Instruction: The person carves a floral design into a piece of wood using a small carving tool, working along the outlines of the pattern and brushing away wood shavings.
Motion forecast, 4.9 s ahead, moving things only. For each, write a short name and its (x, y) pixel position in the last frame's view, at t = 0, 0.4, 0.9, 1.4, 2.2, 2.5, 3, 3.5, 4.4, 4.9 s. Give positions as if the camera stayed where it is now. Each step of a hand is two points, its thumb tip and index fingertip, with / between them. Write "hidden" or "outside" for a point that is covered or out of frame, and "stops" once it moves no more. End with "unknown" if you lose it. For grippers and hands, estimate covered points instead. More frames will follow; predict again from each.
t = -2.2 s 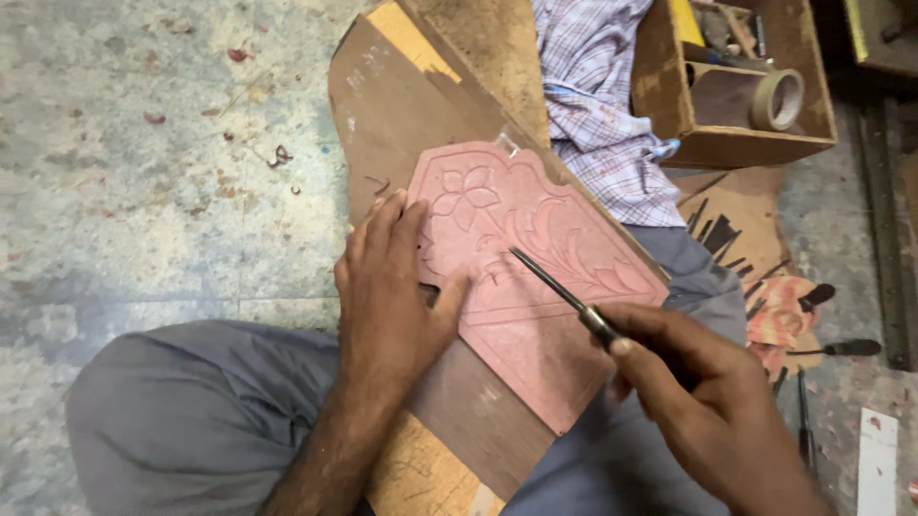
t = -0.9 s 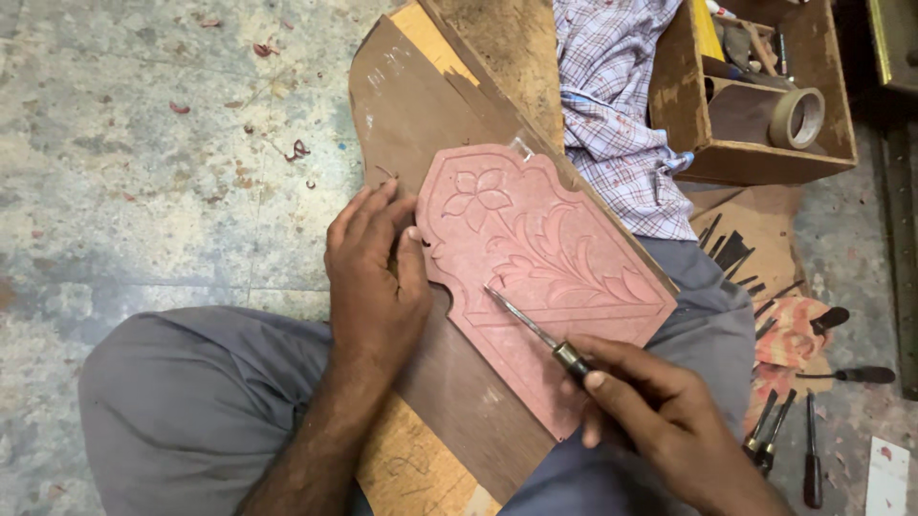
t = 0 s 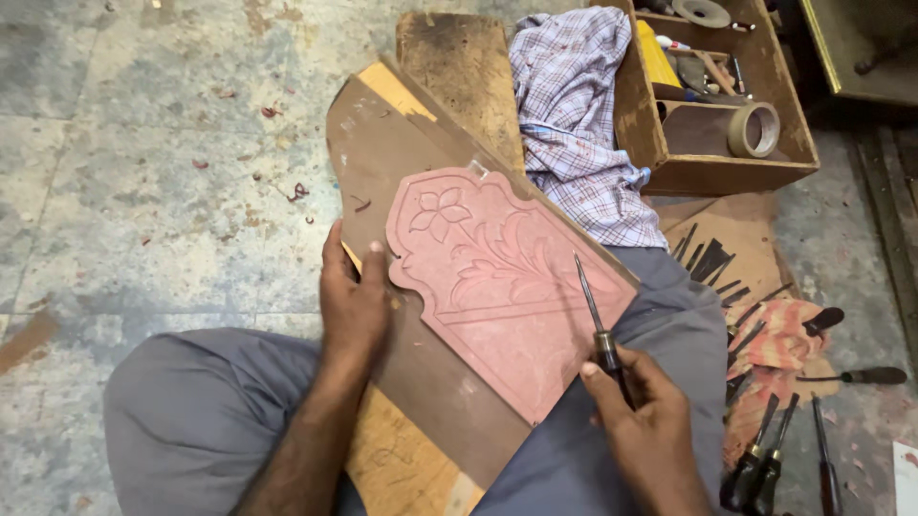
pink carved floral panel on plywood backing: (470, 281) (452, 275) (469, 267) (467, 257) stops
black-handled carving gouge: (604, 344) (595, 282) (637, 274) (574, 344) (541, 348) (541, 349) (539, 345) (533, 340) (532, 342) (528, 332)
left hand: (379, 248)/(347, 219) (366, 266)/(336, 246) (344, 281)/(299, 270) (449, 260)/(397, 153) (496, 310)/(423, 164) (496, 315)/(425, 167) (496, 310)/(425, 166) (496, 307)/(424, 164) (497, 305)/(422, 164) (498, 295)/(421, 165)
right hand: (587, 369)/(592, 352) (580, 303)/(580, 296) (621, 305)/(623, 291) (584, 385)/(588, 342) (557, 380)/(558, 346) (555, 384)/(556, 349) (553, 380)/(554, 347) (540, 372)/(547, 339) (539, 376)/(545, 342) (534, 364)/(543, 330)

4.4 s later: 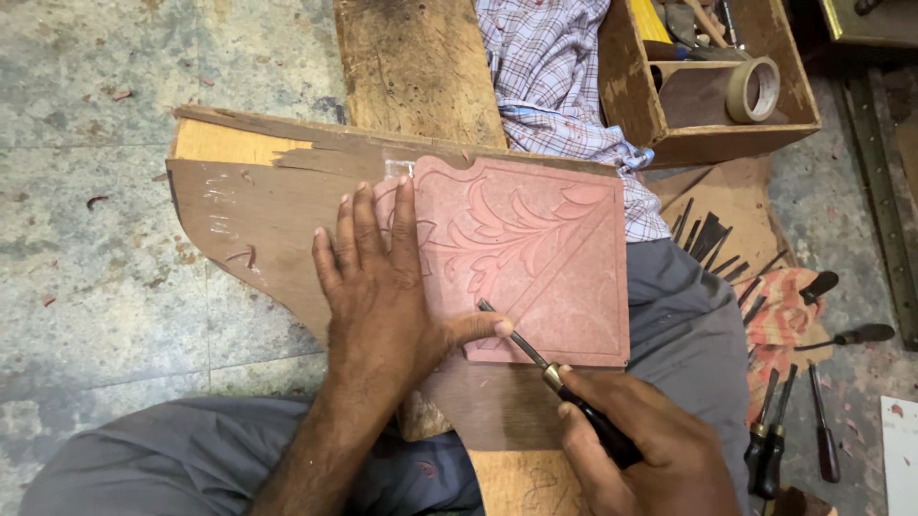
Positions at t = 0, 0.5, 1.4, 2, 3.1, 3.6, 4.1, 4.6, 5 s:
black-handled carving gouge: (554, 377) (548, 368) (557, 353) (598, 315) (565, 369) (564, 365) (564, 357) stops
left hand: (507, 336)/(397, 181) (507, 325)/(396, 183) (509, 314)/(393, 184) (429, 275)/(402, 232) (513, 333)/(423, 232) (508, 333)/(414, 229) (510, 325)/(406, 227) (513, 324)/(399, 225) (511, 322)/(398, 222)
right hand: (568, 418)/(569, 376) (561, 405)/(566, 364) (579, 395)/(576, 345) (622, 354)/(613, 309) (584, 404)/(577, 365) (586, 402)/(580, 364) (589, 397)/(581, 359) stops

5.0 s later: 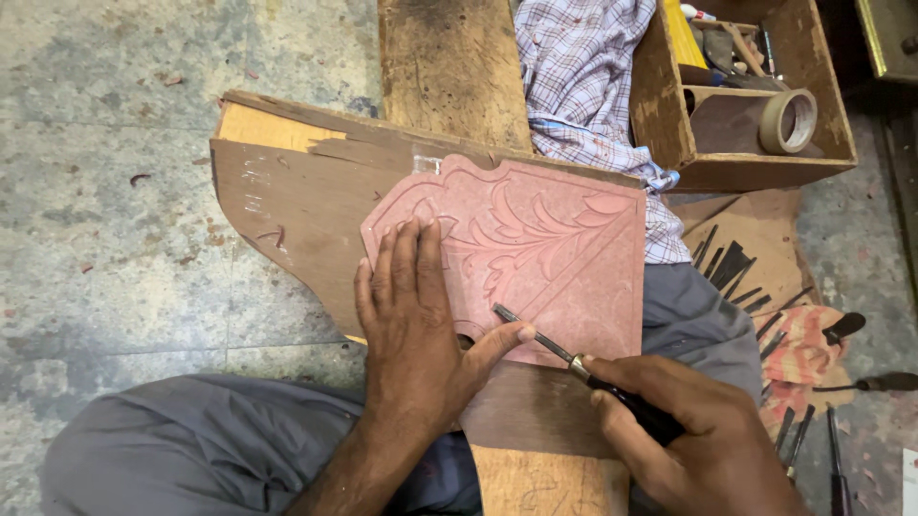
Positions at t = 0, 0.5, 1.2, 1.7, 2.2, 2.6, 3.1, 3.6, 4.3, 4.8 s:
pink carved floral panel on plywood backing: (476, 280) (476, 280) (476, 280) (476, 280) (476, 280) (476, 280) (476, 280) (476, 280) (476, 280) (489, 306)
black-handled carving gouge: (581, 368) (586, 317) (613, 327) (688, 327) hidden hidden hidden (706, 160) (642, 164) (647, 196)
left hand: (529, 334)/(425, 224) (526, 309)/(424, 227) (500, 340)/(496, 307) (540, 346)/(517, 330) (594, 427)/(574, 397) (604, 420)/(588, 385) (598, 394)/(584, 353) (556, 342)/(540, 297) (423, 291)/(414, 259) (414, 359)/(328, 291)
right hand: (603, 411)/(598, 372) (615, 343)/(592, 315) (611, 358)/(609, 326) (690, 317)/(684, 315) outside outside outside (712, 156)/(690, 161) (628, 178)/(622, 175) (635, 210)/(643, 197)

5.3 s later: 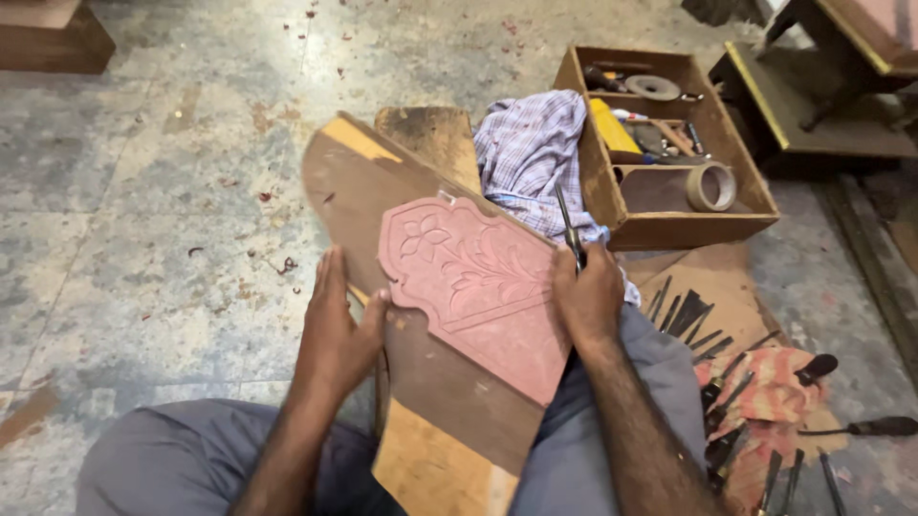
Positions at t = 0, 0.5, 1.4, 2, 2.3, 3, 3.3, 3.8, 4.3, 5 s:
pink carved floral panel on plywood backing: (448, 304) (432, 334) (430, 368) stops
black-handled carving gouge: (572, 239) (592, 331) (592, 406) (563, 398) (473, 430) (478, 413) (482, 411) (473, 408) (438, 422) (664, 420)
left hand: (381, 292)/(328, 250) (353, 274)/(336, 245) (375, 367)/(387, 339) (365, 351)/(349, 348) (389, 338)/(331, 274) (413, 361)/(341, 279) (413, 360)/(338, 277) (413, 363)/(342, 283) (401, 371)/(338, 279) (394, 365)/(404, 339)
right hand: (563, 247)/(578, 249) (583, 349)/(587, 345) (590, 425)/(582, 420) (572, 414)/(563, 383) (477, 443)/(466, 415) (478, 416)/(454, 395) (482, 412)/(460, 403) (472, 416)/(451, 396) (433, 437)/(422, 406) (666, 412)/(658, 384)

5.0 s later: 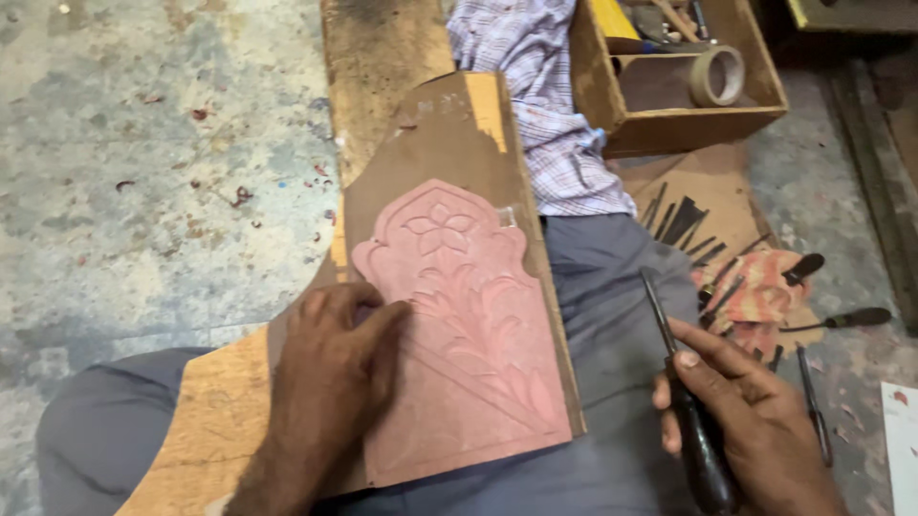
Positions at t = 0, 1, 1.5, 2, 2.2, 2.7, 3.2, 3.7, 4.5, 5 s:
black-handled carving gouge: (678, 373) (580, 391) (496, 416) (475, 422) (477, 427) (486, 429) (487, 430) (491, 430) (494, 422) (493, 422)
left hand: (394, 336)/(403, 308) (420, 332)/(409, 324) (404, 282)/(346, 214) (444, 348)/(352, 213) (445, 355)/(354, 215) (450, 354)/(352, 216) (450, 352)/(345, 220) (449, 351)/(344, 223) stops
right hand: (683, 367)/(671, 334) (592, 394)/(573, 364) (499, 417)/(480, 368) (480, 424)/(471, 380) (482, 427)/(473, 384) (494, 431)/(474, 389) (496, 431)/(482, 395) (498, 431)/(481, 394) (505, 423)/(483, 388) (503, 426)/(488, 390)

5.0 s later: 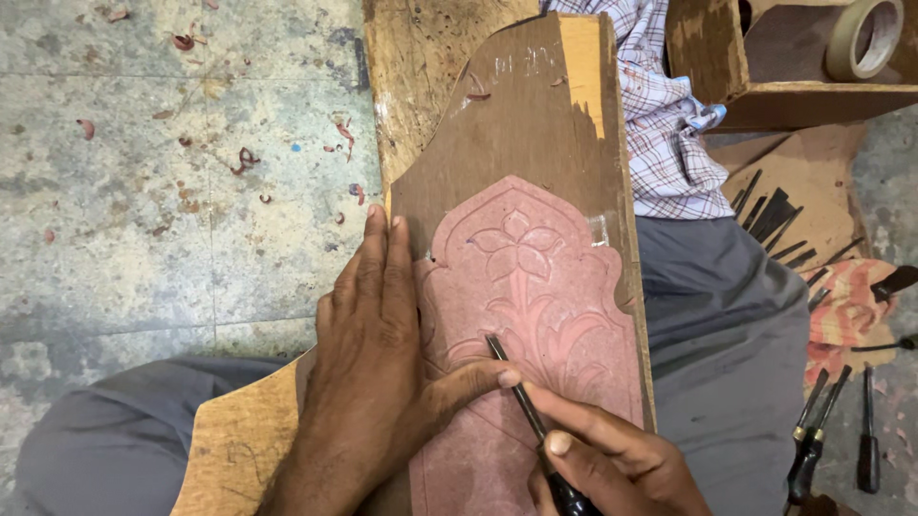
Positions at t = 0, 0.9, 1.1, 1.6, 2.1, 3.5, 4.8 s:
pink carved floral panel on plywood backing: (492, 347) (492, 347) (492, 347) (492, 347) (504, 343) (494, 369) (491, 373)
black-handled carving gouge: (548, 446) (545, 430) (529, 419) (620, 407) (608, 443) (663, 423) (659, 424)
left hand: (511, 379)/(391, 217) (505, 367)/(394, 209) (498, 360)/(399, 203) (503, 321)/(400, 194) (439, 269)/(390, 201) (404, 280)/(306, 212) (601, 388)/(484, 239)
right hand: (562, 455)/(541, 405) (556, 431)/(530, 380) (538, 422)/(514, 373) (644, 406)/(613, 349) (619, 441)/(595, 378) (678, 471)/(681, 413) (688, 492)/(678, 427)

